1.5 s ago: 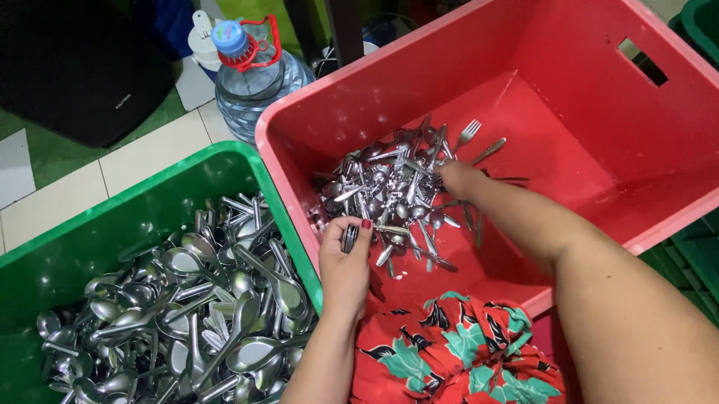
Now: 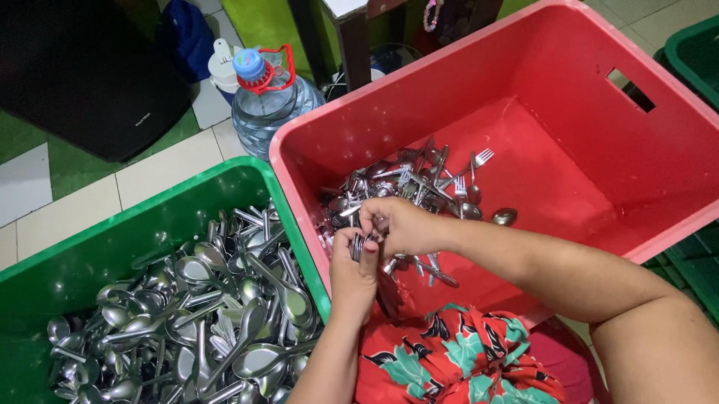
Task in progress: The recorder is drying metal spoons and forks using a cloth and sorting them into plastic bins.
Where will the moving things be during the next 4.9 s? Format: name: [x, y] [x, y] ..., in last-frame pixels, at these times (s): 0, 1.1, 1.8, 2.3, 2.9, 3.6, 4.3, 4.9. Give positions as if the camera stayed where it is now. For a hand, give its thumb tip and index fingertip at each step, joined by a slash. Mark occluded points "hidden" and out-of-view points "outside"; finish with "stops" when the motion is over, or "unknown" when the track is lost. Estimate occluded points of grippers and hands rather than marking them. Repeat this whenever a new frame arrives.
stack of metal spoons: [358, 247] [352, 247] [345, 248] [348, 250] [346, 247] [348, 250] [367, 259] [365, 254]
left hand: [372, 237]/[363, 235] [372, 235]/[365, 230] [361, 231]/[360, 233] [373, 242]/[363, 235] [354, 233]/[363, 236] [358, 234]/[357, 236] [400, 275]/[329, 218] [397, 263]/[364, 228]
right hand: [367, 261]/[365, 233] [452, 201]/[459, 198] [458, 223]/[457, 216] [452, 222]/[453, 215] [440, 185]/[434, 183] [374, 250]/[364, 240] [370, 262]/[353, 260] [370, 260]/[349, 251]

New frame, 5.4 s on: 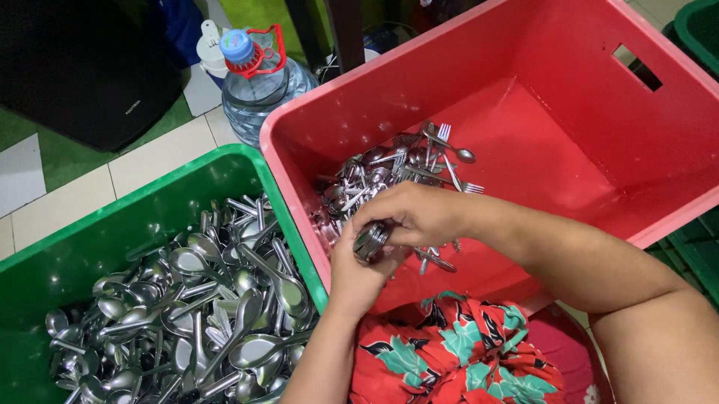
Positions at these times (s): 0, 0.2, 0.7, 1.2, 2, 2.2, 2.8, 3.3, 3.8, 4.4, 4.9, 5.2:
stack of metal spoons: [372, 241] [368, 245] [349, 245] [355, 239] [335, 226] [333, 222] [343, 223] [342, 229] [339, 229] [341, 227] [340, 223] [347, 225]
metal spoon: hidden hidden hidden hidden hidden hidden hidden hidden hidden hidden [366, 187] [359, 200]
left hand: [407, 250]/[375, 211] [397, 247]/[377, 232] [377, 241]/[366, 244] [391, 233]/[374, 235] [359, 211]/[350, 222] [353, 213]/[346, 217] [383, 233]/[355, 218] [372, 233]/[349, 214] [370, 231]/[346, 217] [373, 227]/[349, 217] [376, 224]/[351, 214] [384, 225]/[354, 214]
right hand: [380, 240]/[350, 233] [380, 248]/[344, 230] [376, 226]/[370, 223] [357, 236]/[344, 233] [361, 213]/[360, 214] [357, 216]/[352, 212] [363, 223]/[353, 212] [399, 225]/[394, 223] [403, 209]/[404, 214] [401, 263]/[408, 261] [376, 198]/[365, 185] [367, 215]/[358, 203]

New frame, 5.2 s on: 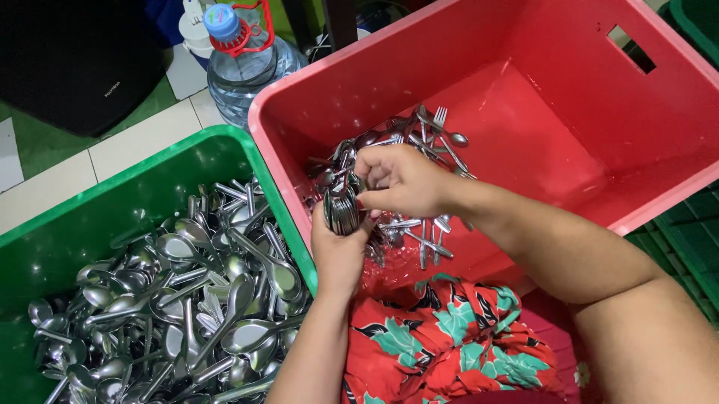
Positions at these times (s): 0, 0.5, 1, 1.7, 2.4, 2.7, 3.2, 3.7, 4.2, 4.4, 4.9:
stack of metal spoons: [343, 211] [344, 208] [343, 208] [332, 197] [356, 198] [375, 204] [381, 215] [368, 212] [350, 204] [339, 197] [338, 198]
red floral cloth: [444, 342] [444, 342] [444, 342] [444, 342] [444, 342] [444, 342] [444, 342] [444, 342] [444, 342] [456, 367] [446, 351]
left hand: [380, 211]/[350, 200] [365, 227]/[345, 197] [371, 214]/[355, 201] [365, 207]/[338, 189] [379, 219]/[361, 192] [385, 235]/[352, 201] [398, 232]/[375, 187] [387, 222]/[380, 219] [376, 213]/[374, 214] [365, 208]/[368, 217] [370, 204]/[371, 207]
right hand: [364, 201]/[354, 188] [375, 200]/[369, 201] [405, 225]/[405, 222] [376, 218]/[369, 217] [385, 235]/[361, 154] [380, 242]/[346, 188] [374, 233]/[356, 209] [382, 243]/[357, 186] [421, 280]/[419, 247] [427, 306]/[438, 278] [439, 200]/[422, 179]

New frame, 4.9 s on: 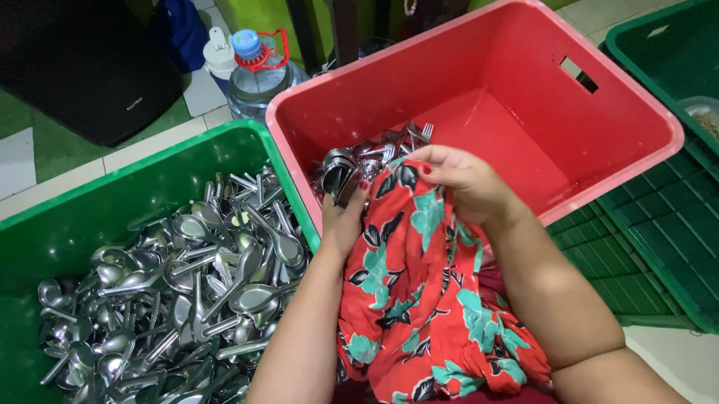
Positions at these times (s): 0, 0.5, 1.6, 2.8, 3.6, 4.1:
stack of metal spoons: [340, 180] [315, 184] [327, 169] [338, 174] [348, 191] [357, 198]
red floral cloth: [425, 286] [418, 285] [429, 256] [409, 250] [401, 248] [402, 256]
left hand: [366, 184]/[367, 190] [362, 199]/[362, 198] [366, 185]/[363, 194] [364, 185]/[372, 174] [367, 194]/[369, 191] [372, 200]/[373, 196]
right hand: [421, 174]/[408, 161] [415, 209]/[394, 187] [406, 205]/[391, 181] [416, 226]/[405, 190] [356, 216]/[347, 165] [358, 218]/[349, 174]

